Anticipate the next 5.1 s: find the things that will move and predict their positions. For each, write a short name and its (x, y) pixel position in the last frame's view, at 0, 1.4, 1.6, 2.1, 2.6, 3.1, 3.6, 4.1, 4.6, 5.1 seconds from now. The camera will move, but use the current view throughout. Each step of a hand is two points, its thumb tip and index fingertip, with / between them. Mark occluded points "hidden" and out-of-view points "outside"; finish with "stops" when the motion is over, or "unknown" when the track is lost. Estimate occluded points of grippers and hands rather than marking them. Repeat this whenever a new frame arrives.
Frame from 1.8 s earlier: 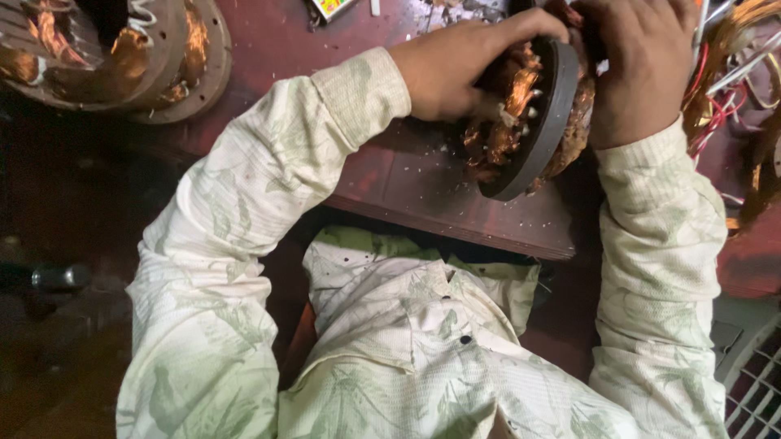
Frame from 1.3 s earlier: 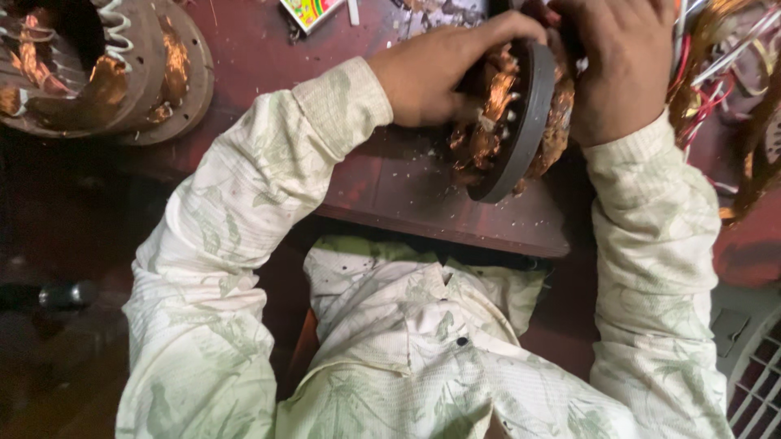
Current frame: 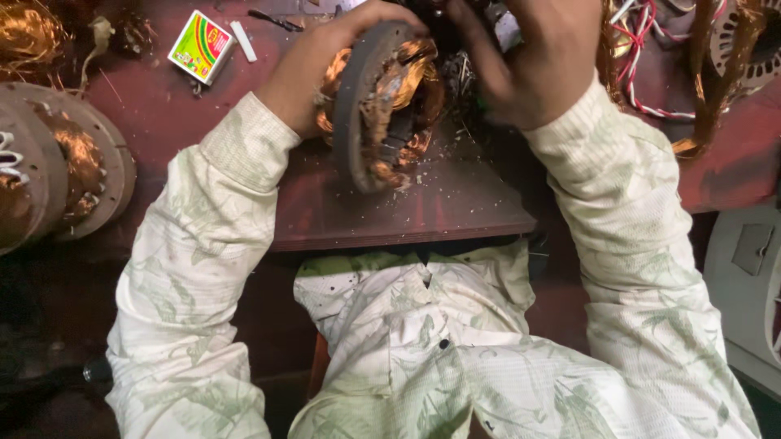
dark ring-shaped motor stator with copper windings: (382, 106) (368, 113) (368, 103) (374, 106) (405, 106) (386, 122) (389, 112) (398, 114) (396, 111) (401, 107)
left hand: (394, 71)/(409, 33) (393, 71)/(402, 19) (398, 71)/(401, 25) (406, 59)/(408, 8) (412, 70)/outside (399, 68)/(406, 19) (393, 64)/(399, 17) (417, 100)/(413, 18) (416, 95)/(409, 14) (426, 94)/(419, 11)
right hand: (478, 14)/outside (507, 21)/(502, 1) (494, 33)/(496, 25) (409, 106)/(426, 80) (423, 125)/(433, 67) (419, 102)/(439, 83) (428, 116)/(424, 79) (435, 132)/(420, 90) (420, 124)/(417, 85) (410, 135)/(406, 76)

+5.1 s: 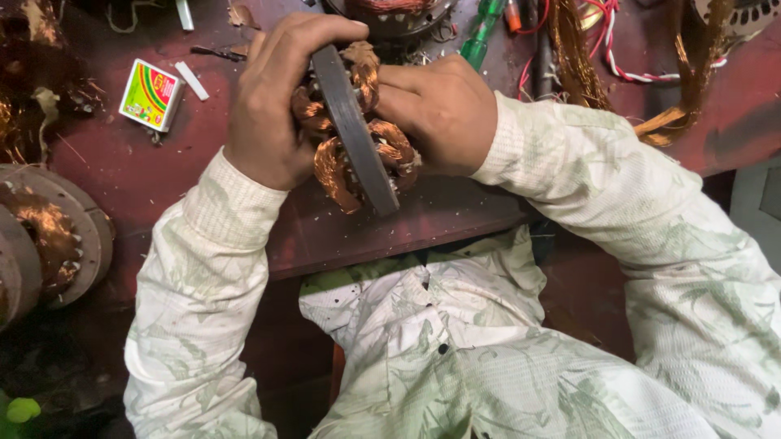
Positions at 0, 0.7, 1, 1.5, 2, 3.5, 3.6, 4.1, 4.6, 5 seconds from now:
dark ring-shaped motor stator with copper windings: (355, 129) (354, 136) (354, 144) (340, 158) (341, 152) (349, 150) (356, 140) (380, 86) (355, 119) (352, 109)
left hand: (377, 113)/(345, 38) (373, 119)/(342, 44) (364, 115)/(345, 54) (363, 122)/(343, 69) (368, 132)/(340, 52) (368, 109)/(335, 42) (363, 117)/(311, 30) (352, 140)/(290, 52) (341, 177)/(324, 73) (346, 155)/(307, 68)
right hand: (375, 150)/(355, 97) (395, 137)/(378, 104) (400, 138)/(388, 112) (389, 145)/(405, 126) (391, 139)/(385, 110) (419, 176)/(393, 139) (422, 170)/(397, 131) (481, 111)/(474, 45) (440, 98)/(381, 62) (498, 194)/(500, 166)

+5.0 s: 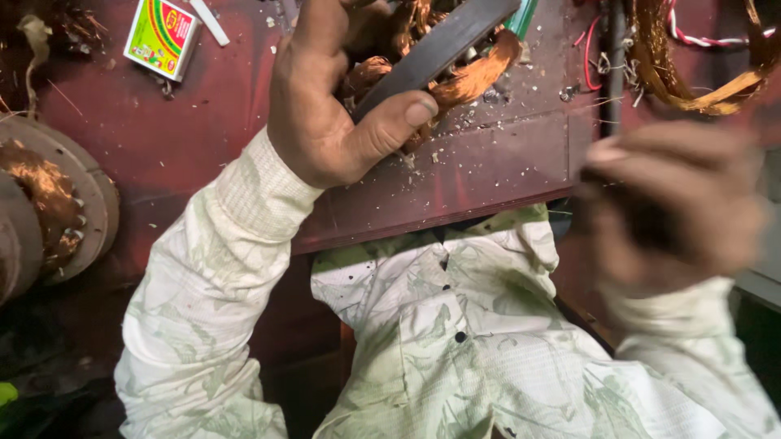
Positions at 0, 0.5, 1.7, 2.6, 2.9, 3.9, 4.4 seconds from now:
dark ring-shaped motor stator with copper windings: (433, 61) (414, 65) (406, 65) (408, 61) (409, 61) (400, 59) (408, 56)
left hand: (421, 118)/(381, 4) (388, 71)/outside (399, 80)/(355, 42) (392, 72)/(351, 50) (395, 81)/(353, 42) (371, 73)/(338, 2) (382, 78)/(350, 1)
right hand: (579, 172)/(598, 142) (462, 126)/(462, 81) (472, 88)/(467, 83) (508, 80)/(497, 68) (534, 59)/(524, 58) (467, 136)/(453, 108) (446, 153)/(429, 113)

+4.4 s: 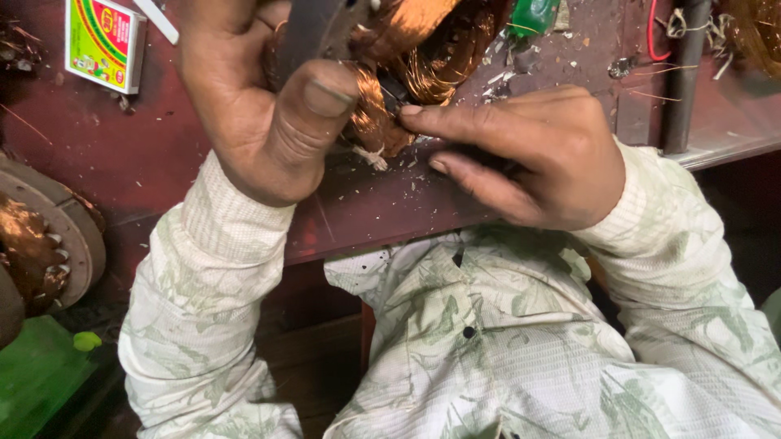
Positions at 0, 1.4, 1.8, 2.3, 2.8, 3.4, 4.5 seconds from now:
dark ring-shaped motor stator with copper windings: (381, 55) (383, 59) (385, 60) (393, 56) (420, 80) (432, 69) (428, 51)
left hand: (336, 103)/outside (353, 119)/outside (349, 120)/outside (374, 126)/outside (422, 188)/(387, 45) (408, 177)/(371, 35) (392, 157)/outside
right hand: (444, 160)/(419, 116) (459, 161)/(424, 133) (449, 157)/(426, 124) (522, 128)/(512, 102) (509, 140)/(505, 112) (562, 138)/(575, 117) (454, 120)/(457, 93)

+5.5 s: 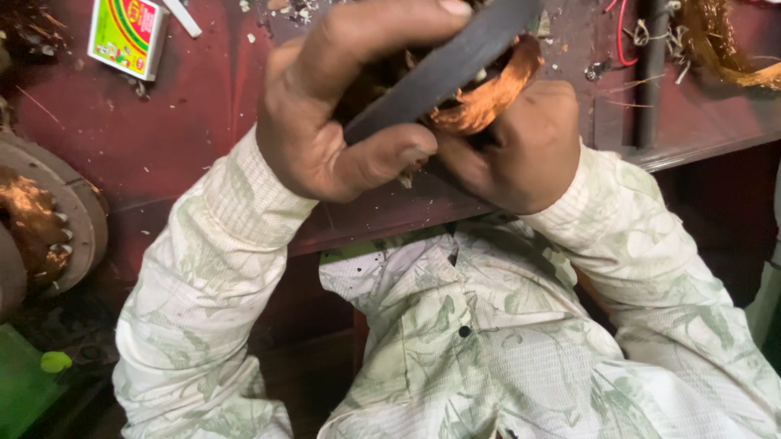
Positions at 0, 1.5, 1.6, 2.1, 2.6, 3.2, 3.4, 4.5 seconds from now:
dark ring-shaped motor stator with copper windings: (445, 71) (445, 64) (441, 65) (444, 68) (444, 70) (443, 64) (432, 59) (436, 63)
left hand: (424, 153)/(420, 41) (423, 155)/(409, 32) (425, 147)/(409, 32) (422, 150)/(409, 28) (418, 142)/(414, 22) (427, 134)/(423, 17) (424, 114)/(405, 15) (371, 114)/outside
right hand: (431, 120)/(435, 79) (406, 112)/(415, 73) (421, 109)/(434, 72) (440, 123)/(438, 90) (441, 127)/(441, 96) (448, 103)/(453, 84) (486, 103)/(491, 80) (552, 85)/(586, 34)

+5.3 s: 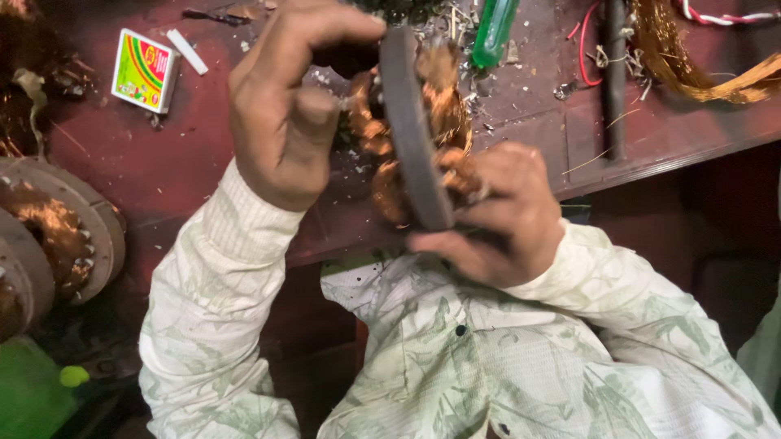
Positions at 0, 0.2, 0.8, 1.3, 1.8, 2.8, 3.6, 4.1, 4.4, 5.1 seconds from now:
dark ring-shaped motor stator with copper windings: (415, 128) (407, 131) (435, 107) (436, 118) (472, 98) (473, 110) (425, 106) (428, 107) (417, 126) (409, 121)
left hand: (314, 99)/(360, 32) (318, 141)/(374, 44) (422, 210)/(427, 51) (422, 224)/(445, 71) (446, 213)/(406, 61) (422, 204)/(402, 115) (421, 114)/(380, 63) (430, 112)/(431, 64) (403, 120)/(380, 103) (410, 115)/(410, 76)
right hand: (412, 248)/(453, 205) (396, 236)/(424, 212) (465, 202)/(462, 180) (459, 170)/(471, 160) (498, 137)/(486, 121) (488, 145)/(469, 133) (469, 138)/(481, 119) (469, 156)/(494, 109) (500, 146)/(493, 115) (479, 133)/(494, 110)

